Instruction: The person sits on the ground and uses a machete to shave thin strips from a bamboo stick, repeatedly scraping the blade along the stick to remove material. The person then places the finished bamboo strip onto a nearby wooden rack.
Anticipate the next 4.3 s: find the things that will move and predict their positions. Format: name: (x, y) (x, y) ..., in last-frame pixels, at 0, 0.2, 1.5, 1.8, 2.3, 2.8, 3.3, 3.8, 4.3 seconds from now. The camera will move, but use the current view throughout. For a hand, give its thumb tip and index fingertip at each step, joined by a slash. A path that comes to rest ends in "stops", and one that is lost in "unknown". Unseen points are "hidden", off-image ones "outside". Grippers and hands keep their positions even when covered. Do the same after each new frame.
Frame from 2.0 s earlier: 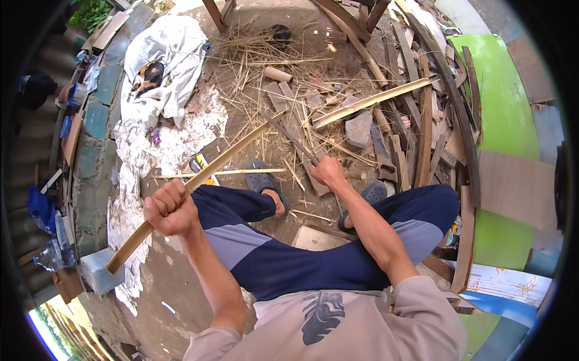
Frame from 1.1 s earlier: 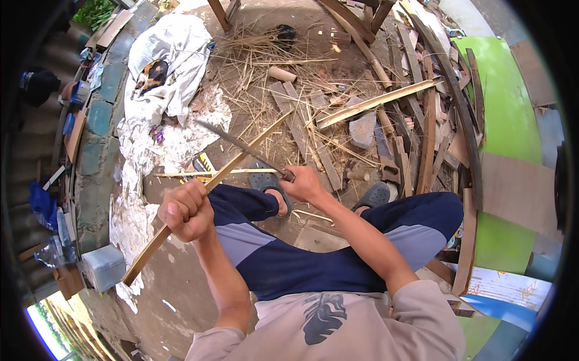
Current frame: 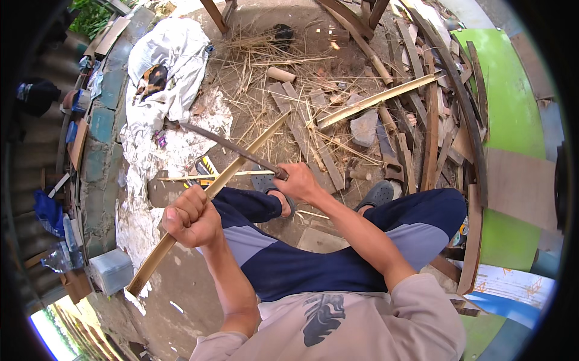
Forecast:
machete with dark blade: (238, 151) (267, 139) (281, 136) (317, 139) (245, 177) (238, 190) (240, 183) (249, 163) (293, 144)
long split bamboo strip: (217, 186) (221, 188) (225, 181) (221, 185) (233, 200) (238, 193) (230, 200) (216, 190) (221, 189)
left hand: (169, 209)/(184, 226) (175, 212)/(189, 228) (176, 209)/(190, 225) (176, 219)/(190, 226) (221, 240)/(221, 238) (219, 238)/(218, 241) (214, 234)/(214, 238) (181, 217)/(187, 225) (191, 218)/(196, 224)
right hand: (277, 179)/(280, 176) (294, 172)/(299, 173) (309, 161)/(313, 160) (334, 161)/(337, 166) (299, 209)/(304, 203) (294, 215)/(301, 209) (295, 206)/(300, 199) (292, 192)/(300, 187) (318, 172)/(324, 170)

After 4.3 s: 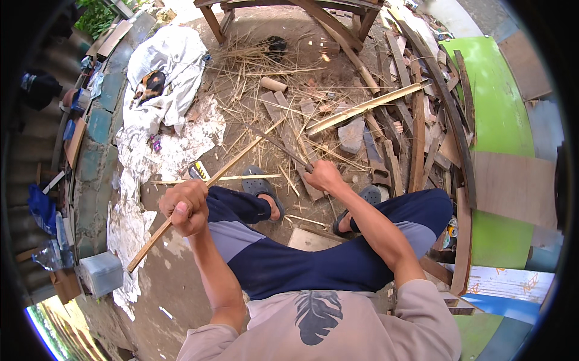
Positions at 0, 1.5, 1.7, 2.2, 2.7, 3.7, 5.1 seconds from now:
machete with dark blade: (281, 148) (258, 144) (263, 145) (247, 149) (259, 138) (295, 142) (303, 144)
long split bamboo strip: (213, 180) (217, 177) (215, 179) (213, 176) (211, 173) (195, 158) (187, 174)
left hand: (184, 204)/(187, 212) (184, 204)/(187, 214) (182, 203)/(186, 213) (171, 198)/(179, 212) (162, 192)/(174, 211) (136, 168)/(149, 188) (130, 215)/(155, 181)
right hand: (305, 175)/(311, 173) (285, 177)/(289, 176) (289, 175)/(294, 173) (281, 175)/(284, 172) (282, 167)/(286, 168) (299, 154)/(305, 156) (316, 171)/(331, 171)

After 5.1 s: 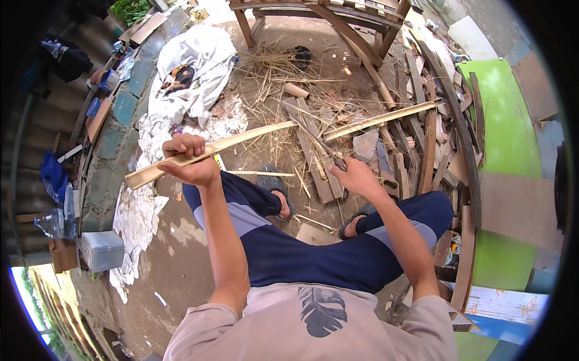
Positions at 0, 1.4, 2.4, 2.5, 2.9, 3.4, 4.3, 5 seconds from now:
machete with dark blade: (320, 143) (328, 149) (243, 141) (248, 140) (225, 162) (254, 144) (260, 151) (266, 148)
long split bamboo strip: (215, 146) (210, 166) (232, 144) (232, 144) (232, 144) (239, 149) (239, 156) (240, 156)
left hand: (155, 172)/(183, 149) (152, 193)/(171, 191) (190, 176)/(198, 170) (190, 179)/(197, 173) (184, 186)/(192, 180) (199, 194)/(205, 188) (204, 200)/(209, 194) (198, 202)/(203, 196)
right hand: (330, 167)/(344, 171) (335, 167)/(341, 171) (277, 184)/(284, 186) (276, 184)/(284, 186) (272, 192)/(281, 192) (279, 189)/(287, 187) (286, 190)/(294, 191) (289, 187)/(298, 185)

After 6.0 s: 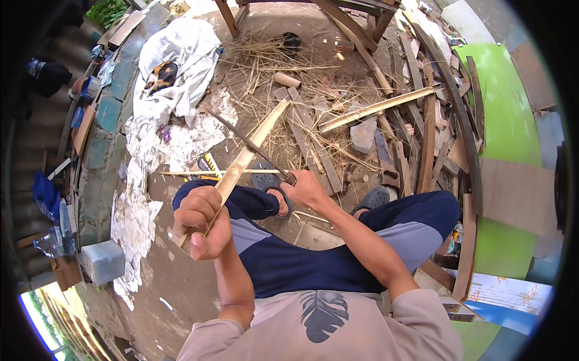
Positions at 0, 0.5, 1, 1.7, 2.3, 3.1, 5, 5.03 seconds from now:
machete with dark blade: (254, 148) (232, 169) (256, 150) (269, 149) (224, 180) (235, 158) (243, 158) (236, 157)
long split bamboo strip: (234, 171) (239, 163) (231, 169) (233, 169) (226, 161) (222, 161) (212, 163) (211, 163)
left hand: (200, 237)/(204, 225) (203, 241)/(205, 230) (195, 238)/(199, 227) (195, 236)/(198, 226) (174, 230)/(181, 220) (178, 227)/(185, 217) (126, 169)/(148, 179) (125, 172)/(147, 181)
right hand: (281, 189)/(287, 185) (278, 196)/(283, 190) (285, 190)/(294, 187) (296, 185)/(302, 184) (281, 194)/(288, 190) (280, 187)/(285, 182) (286, 195)/(293, 195) (283, 195)/(289, 195)

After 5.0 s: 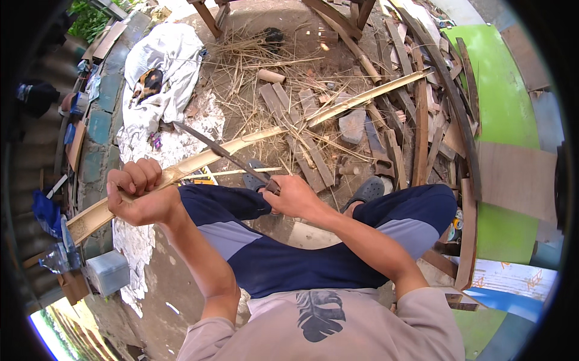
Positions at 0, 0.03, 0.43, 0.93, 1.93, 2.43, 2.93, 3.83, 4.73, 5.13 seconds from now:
machete with dark blade: (228, 156) (222, 156) (236, 145) (227, 151) (222, 148) (249, 139) (246, 124) (252, 137) (295, 144) (234, 140)
long split bamboo strip: (188, 167) (187, 167) (191, 161) (194, 164) (188, 158) (193, 143) (193, 118) (186, 147) (194, 141) (188, 139)
left hand: (107, 182)/(129, 189) (107, 184)/(129, 190) (114, 192)/(133, 197) (113, 197)/(131, 204) (109, 183)/(126, 192) (105, 162)/(121, 174) (99, 119)/(113, 136) (112, 159)/(129, 174) (108, 157)/(123, 170) (80, 181)/(119, 163)
right hand: (274, 191)/(282, 190) (271, 191)/(278, 190) (270, 180)/(277, 181) (263, 183)/(271, 181) (267, 178)/(275, 177) (280, 166)/(284, 168) (269, 156)/(275, 159) (272, 177)/(279, 179) (302, 173)/(305, 175) (266, 178)/(272, 179)

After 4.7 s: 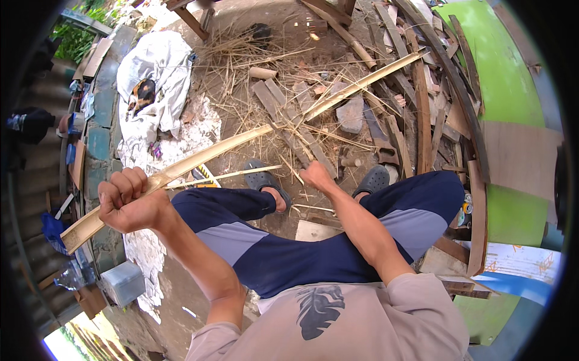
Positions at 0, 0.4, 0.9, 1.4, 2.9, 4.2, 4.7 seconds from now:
machete with dark blade: (289, 146) (225, 153) (232, 159) (235, 155) (216, 190) (187, 206) (202, 195)
long split bamboo strip: (179, 168) (174, 167) (178, 189) (182, 188) (193, 226) (197, 212) (193, 224)
left hand: (102, 197)/(119, 206) (81, 224)/(114, 200) (106, 268)/(129, 225) (110, 268)/(132, 228) (151, 294)/(172, 250) (147, 290)/(167, 247) (150, 290)/(171, 251)
right hand: (300, 175)/(304, 176) (262, 186)/(269, 186) (267, 194)/(275, 193) (272, 187)/(279, 185) (266, 233)/(273, 229) (250, 239)/(260, 237) (251, 238)/(260, 236)

